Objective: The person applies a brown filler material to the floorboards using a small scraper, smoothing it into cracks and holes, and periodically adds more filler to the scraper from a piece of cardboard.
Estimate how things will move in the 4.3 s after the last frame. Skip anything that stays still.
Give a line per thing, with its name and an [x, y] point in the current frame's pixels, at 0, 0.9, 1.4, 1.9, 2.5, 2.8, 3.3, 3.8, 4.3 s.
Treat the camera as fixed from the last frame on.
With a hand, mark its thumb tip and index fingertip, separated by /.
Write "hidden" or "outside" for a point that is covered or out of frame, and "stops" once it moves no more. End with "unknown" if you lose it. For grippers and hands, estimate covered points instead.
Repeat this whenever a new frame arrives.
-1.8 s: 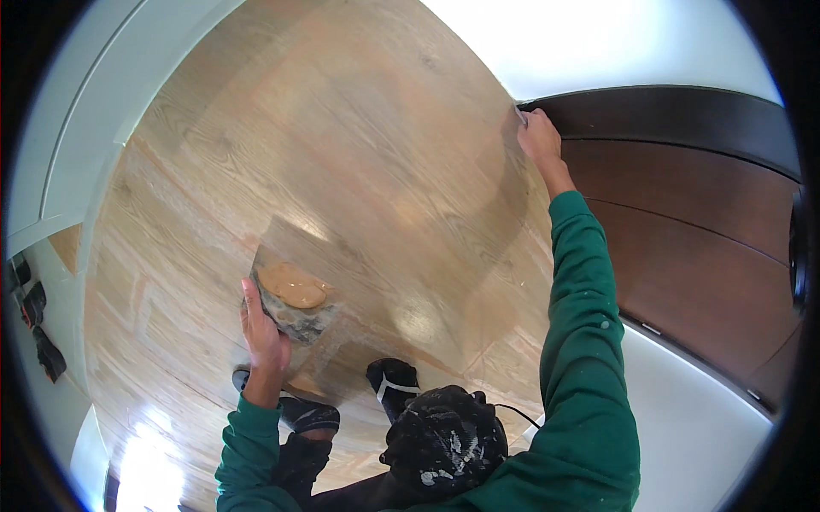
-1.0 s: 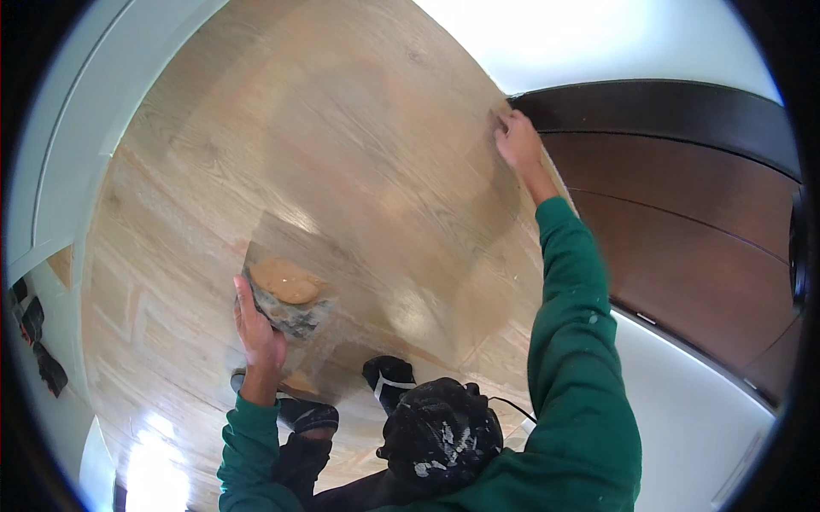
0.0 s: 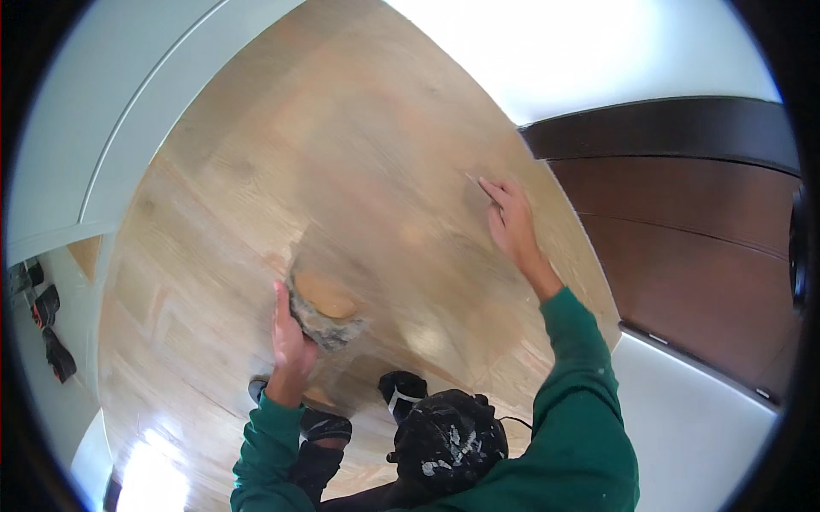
wide metal scraper with brown filler: [325, 294] [283, 447] hidden hidden hidden hidden hidden hidden hidden
small metal scraper: [478, 183] [507, 395] [613, 481] [680, 401] [591, 291] [648, 296] [173, 280] hidden hidden
left hand: [275, 284]/[305, 274] [212, 396]/[261, 384] unknown
right hand: [491, 210]/[483, 185] [521, 408]/[508, 397] [621, 483]/[615, 475] [687, 409]/[677, 393] [638, 294]/[587, 265] [670, 295]/[628, 265] [156, 294]/[155, 262] unknown

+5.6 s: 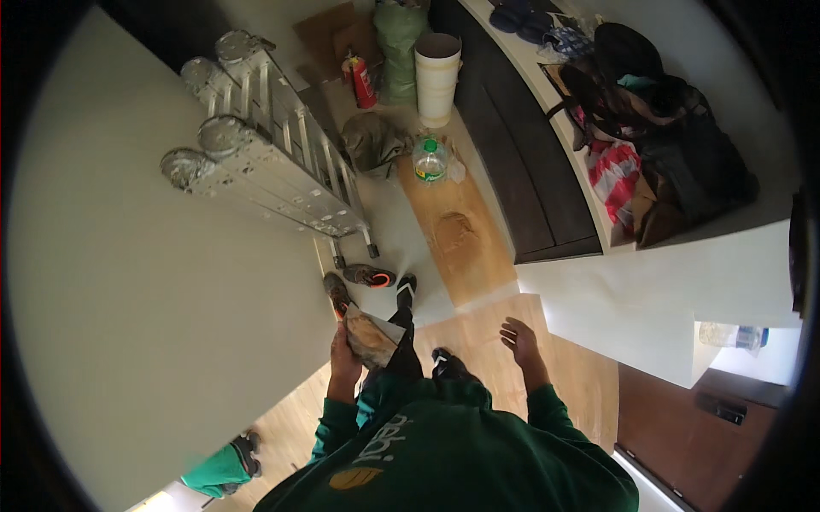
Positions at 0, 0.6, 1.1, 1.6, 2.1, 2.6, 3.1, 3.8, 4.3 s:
wide metal scraper with brown filler: [372, 337] [397, 185] [421, 161] [422, 146] [410, 101] [375, 88] [384, 100] [422, 128] [464, 196]
large clear water bottle with green cap: [430, 159] [430, 159] [430, 159] [427, 145] [410, 102] [392, 93] [390, 98] [440, 147] [475, 235]
clear plastic bag of powder: [455, 166] [455, 166] [455, 166] [455, 166] [451, 155] [436, 135] [422, 127] [492, 233] [433, 404]
left hand: [341, 325]/[355, 315] [384, 158]/[393, 168] [423, 143]/[423, 151] [434, 137]/[434, 145] [404, 89]/[411, 95] [371, 79]/[379, 79] [373, 88]/[382, 93] [430, 106]/[433, 124] [491, 194]/[482, 208]
right hand: [516, 325]/[508, 321] [501, 277]/[496, 274] [467, 219]/[464, 221] [457, 182]/[466, 178] [461, 167]/[463, 169] [444, 144]/[446, 144] [433, 139]/[435, 140] [480, 256]/[480, 266] [418, 396]/[408, 397]

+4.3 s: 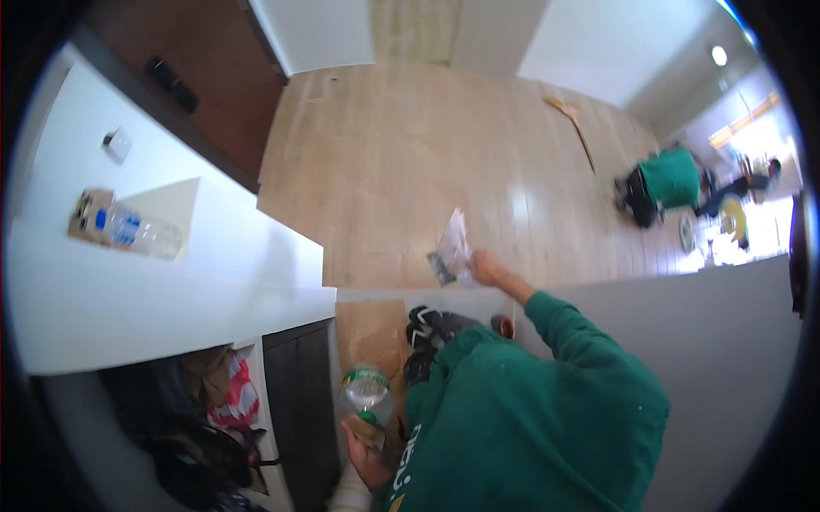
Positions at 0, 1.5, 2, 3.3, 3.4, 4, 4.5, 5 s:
wide metal scraper with brown filler: [366, 433] [464, 99] [545, 55] [623, 54] [638, 62] [677, 81] [699, 117] [687, 144]
large clear water bottle with green cap: [366, 392] [481, 119] [551, 76] [627, 67] [640, 69] [676, 87] [693, 113] [689, 149]
clear plastic bag of powder: [452, 251] [610, 170] [640, 162] [675, 90] [680, 95] [689, 124] [697, 139] [687, 155]
left hand: [343, 429]/[354, 416] [461, 86]/[465, 101] [541, 46]/[545, 55] [622, 48]/[623, 54] [638, 58]/[638, 64] [680, 80]/[679, 84] [701, 117]/[701, 120] [690, 139]/[687, 145]
right hand: [464, 264]/[473, 263] [621, 174]/[619, 182] [648, 166]/[647, 173] [676, 93]/[675, 96] [682, 98]/[681, 102] [692, 128]/[690, 132] [698, 143]/[695, 144] [684, 159]/[682, 161]

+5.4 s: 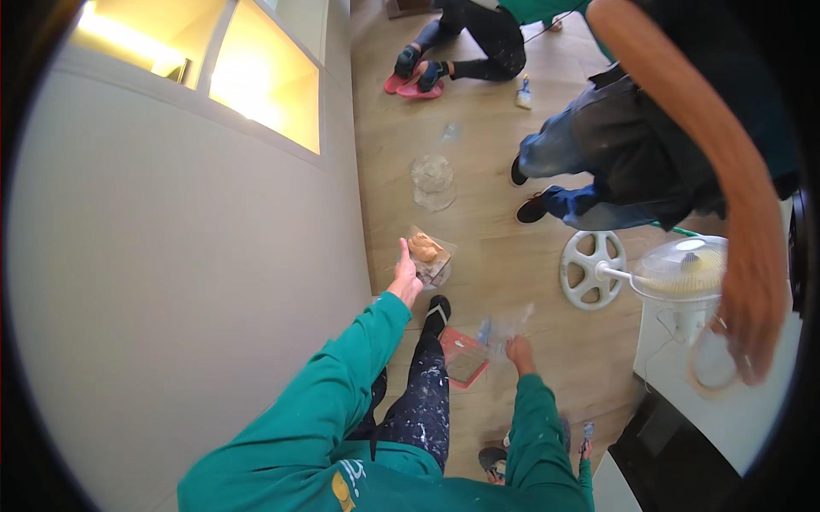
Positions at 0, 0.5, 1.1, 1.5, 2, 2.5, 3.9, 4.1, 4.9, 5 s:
wide metal scraper with brown filler: [429, 252] [393, 232] [409, 318] [410, 315] [437, 325] [439, 460] outside outside outside outside
large clear water bottle with green cap: [436, 274] [411, 222] [400, 232] [400, 232] [400, 232] hidden hidden hidden hidden hidden
clear plastic bag of powder: [505, 332] [457, 231] [450, 232] [450, 232] hidden hidden hidden hidden hidden hidden
left hand: [401, 238]/[418, 244] [370, 214]/[390, 217] [403, 293]/[416, 303] [415, 288]/[411, 294] [449, 311]/[450, 317] [467, 458]/[449, 462] outside outside outside outside
right hand: [507, 339]/[512, 344] [462, 251]/[462, 254] [501, 353]/[503, 352] outside [374, 499]/[373, 494] outside outside outside outside outside

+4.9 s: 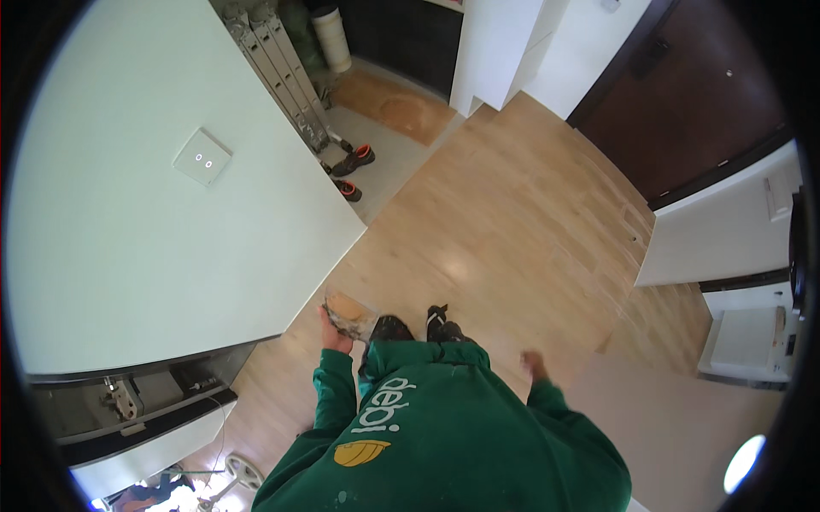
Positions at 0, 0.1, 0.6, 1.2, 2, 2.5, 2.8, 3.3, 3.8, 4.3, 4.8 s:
wide metal scraper with brown filler: [350, 315] [318, 312] [347, 204] [377, 158] [401, 156] [395, 157] [385, 146] [412, 149] [400, 194] [424, 287] [449, 340]
plywood board with brown filler: [392, 106] [392, 106] [392, 106] [392, 106] [381, 137] [376, 129] [367, 113] [394, 110] [415, 149] [445, 231] [448, 289]
left hand: [319, 307]/[340, 296] [285, 307]/[304, 296] [319, 187]/[338, 187] [357, 148]/[366, 157] [386, 153]/[392, 159] [379, 154]/[386, 158] [368, 141]/[376, 150] [389, 145]/[402, 155] [372, 167]/[376, 187] [394, 263]/[406, 284] [412, 343]/[430, 359]
right hand: [520, 354]/[518, 359] [493, 297]/[491, 303] [468, 191]/[460, 193] [433, 151]/[434, 154] [411, 123]/[412, 116] [410, 120]/[416, 120] [406, 106]/[416, 115] [446, 105]/[457, 114] [483, 154]/[498, 162] [519, 234]/[532, 243] [527, 258]/[527, 249]

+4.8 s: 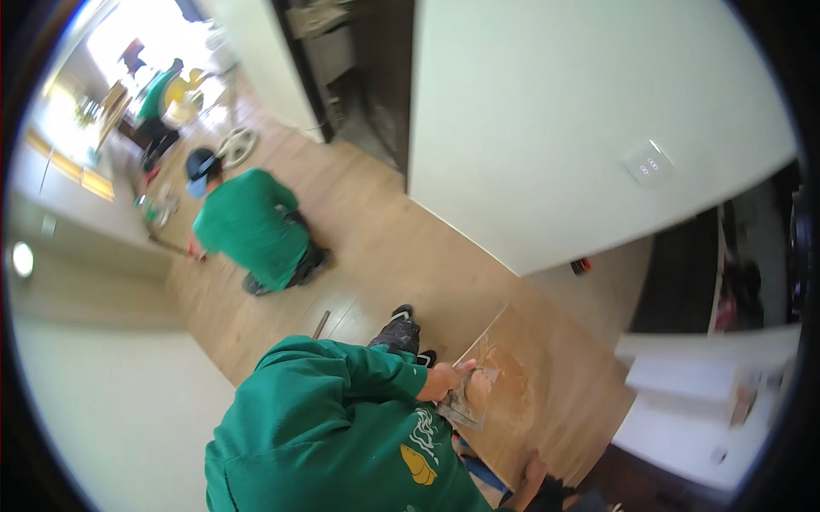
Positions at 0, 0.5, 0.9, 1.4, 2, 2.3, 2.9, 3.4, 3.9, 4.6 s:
wide metal scraper with brown filler: [470, 394] [391, 390] [358, 391] [311, 444] [214, 460] [179, 457] [132, 398] [74, 329] [85, 276] [117, 196]
plywood board with brown filler: [510, 387] [391, 384] [373, 374] [337, 418] [199, 430] [159, 417] [105, 349] [85, 294] [84, 238] [119, 160]
left hand: [471, 362]/[442, 380] [370, 352]/[367, 383] [324, 361]/[350, 386] [271, 423]/[308, 433] [192, 454]/[214, 454] [163, 455]/[178, 448] [126, 401]/[136, 395] [67, 331]/[80, 327] [81, 278]/[86, 273] [111, 196]/[119, 195]
right hand: [535, 450]/[538, 450] [511, 416]/[523, 421] [498, 384]/[519, 386] [455, 389]/[493, 381] [268, 391]/[303, 379] [210, 368]/[234, 355] [121, 302]/[130, 285] [92, 253]/[100, 238] [96, 204]/[107, 190] [143, 141]/[153, 140]

